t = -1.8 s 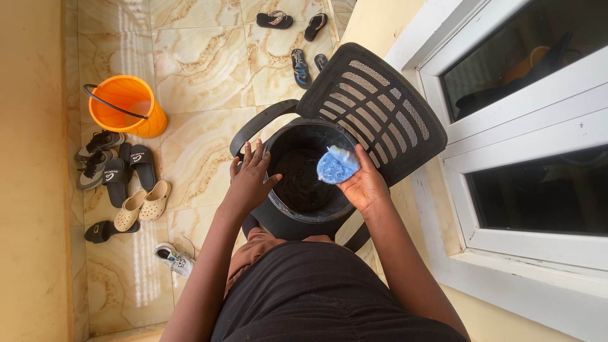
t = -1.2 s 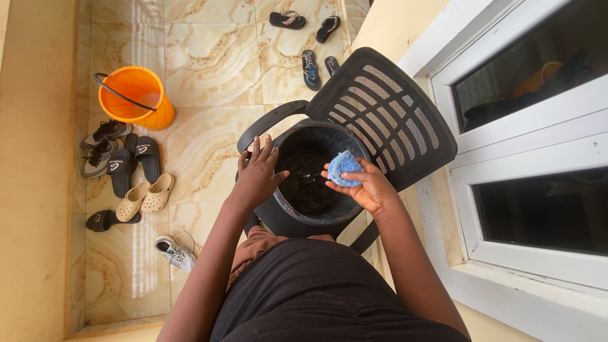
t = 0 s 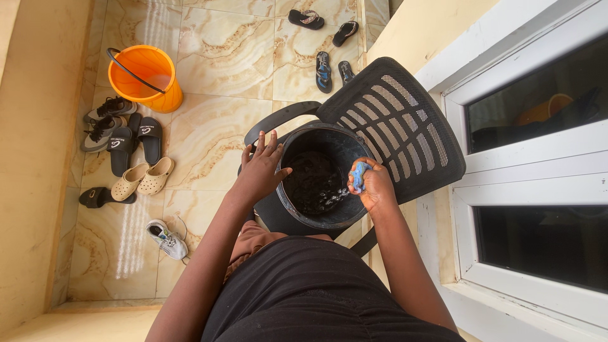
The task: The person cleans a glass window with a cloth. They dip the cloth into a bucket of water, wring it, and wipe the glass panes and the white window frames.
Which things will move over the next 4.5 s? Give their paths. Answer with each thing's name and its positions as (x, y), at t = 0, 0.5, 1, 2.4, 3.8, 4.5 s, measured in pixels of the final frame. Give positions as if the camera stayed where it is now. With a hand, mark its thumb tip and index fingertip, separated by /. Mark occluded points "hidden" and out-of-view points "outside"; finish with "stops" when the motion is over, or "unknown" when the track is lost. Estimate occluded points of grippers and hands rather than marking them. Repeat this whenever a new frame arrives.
right hand: (358, 177)/(354, 166) (354, 174)/(347, 159) (366, 148)/(352, 159) (348, 165)/(347, 156) (374, 142)/(366, 169) (362, 145)/(357, 163)

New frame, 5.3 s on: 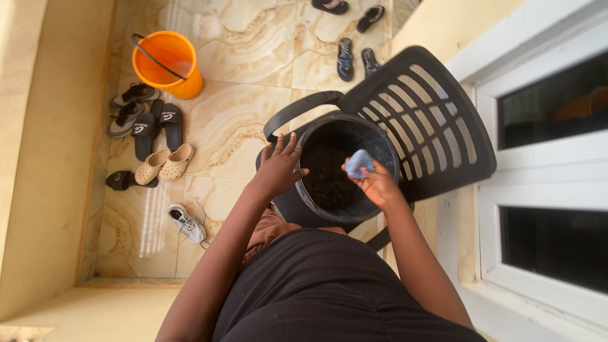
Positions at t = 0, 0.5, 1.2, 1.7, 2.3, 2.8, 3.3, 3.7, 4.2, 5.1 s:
blue cleaning cloth: (359, 164) (368, 184) (384, 170) (390, 175) (383, 191) (386, 183) (379, 188) (384, 190) (386, 194) (414, 196)
left hand: (306, 173)/(298, 147) (314, 178)/(306, 151) (337, 155)/(334, 142) (495, 161)/(452, 44) outside outside (601, 264)/outside (590, 263)/(596, 191) (592, 266)/(595, 193) (571, 266)/(510, 125)
right hand: (361, 171)/(359, 159) (370, 186)/(369, 180) (390, 166)/(382, 165) (389, 176)/(386, 172) (390, 187)/(380, 186) (391, 182)/(379, 180) (385, 185)/(374, 183) (391, 188)/(379, 185) (391, 192)/(380, 190) (420, 186)/(407, 181)

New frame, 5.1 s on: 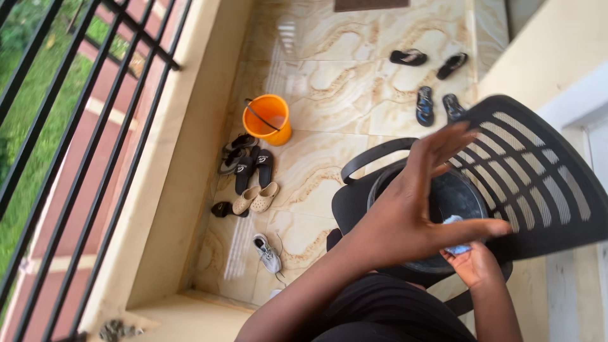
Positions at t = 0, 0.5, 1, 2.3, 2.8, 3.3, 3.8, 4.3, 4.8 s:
blue cleaning cloth: (456, 237) (471, 236) (481, 235) hidden hidden hidden hidden hidden hidden
left hand: (487, 238)/(446, 146) (379, 251)/(364, 213) (365, 224)/(345, 166) unknown
right hand: (460, 226)/(450, 222) (461, 237)/(471, 222) (478, 235)/(484, 229) unknown

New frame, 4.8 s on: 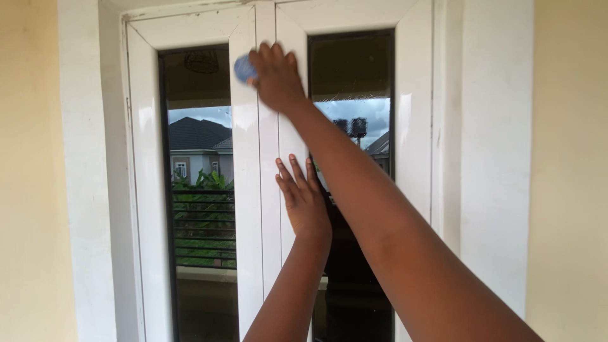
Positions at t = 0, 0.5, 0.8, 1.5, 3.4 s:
blue cleaning cloth: (250, 68) (344, 57) (323, 98) (389, 59) hidden
left hand: (309, 198)/(309, 157) (302, 210)/(304, 162) (299, 208)/(300, 166) (296, 210)/(300, 163) (283, 206)/(298, 155)
right hand: (255, 84)/(253, 56) (343, 68)/(347, 49) (317, 112)/(319, 88) (398, 66)/(396, 53) unknown

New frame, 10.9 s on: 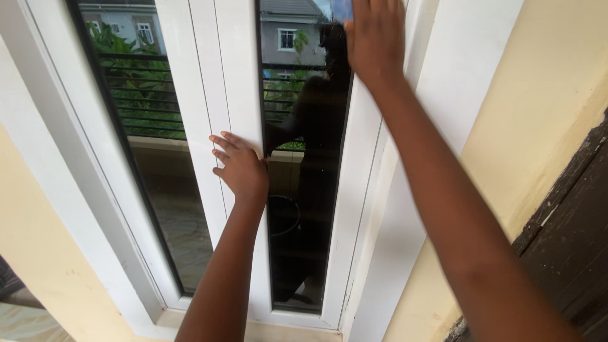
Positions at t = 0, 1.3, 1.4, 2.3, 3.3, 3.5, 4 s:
blue cleaning cloth: hidden (275, 126) (300, 90) (313, 124) (309, 148) (284, 135) (306, 235)
left hand: (268, 161)/(221, 134) (259, 160)/(217, 134) stops

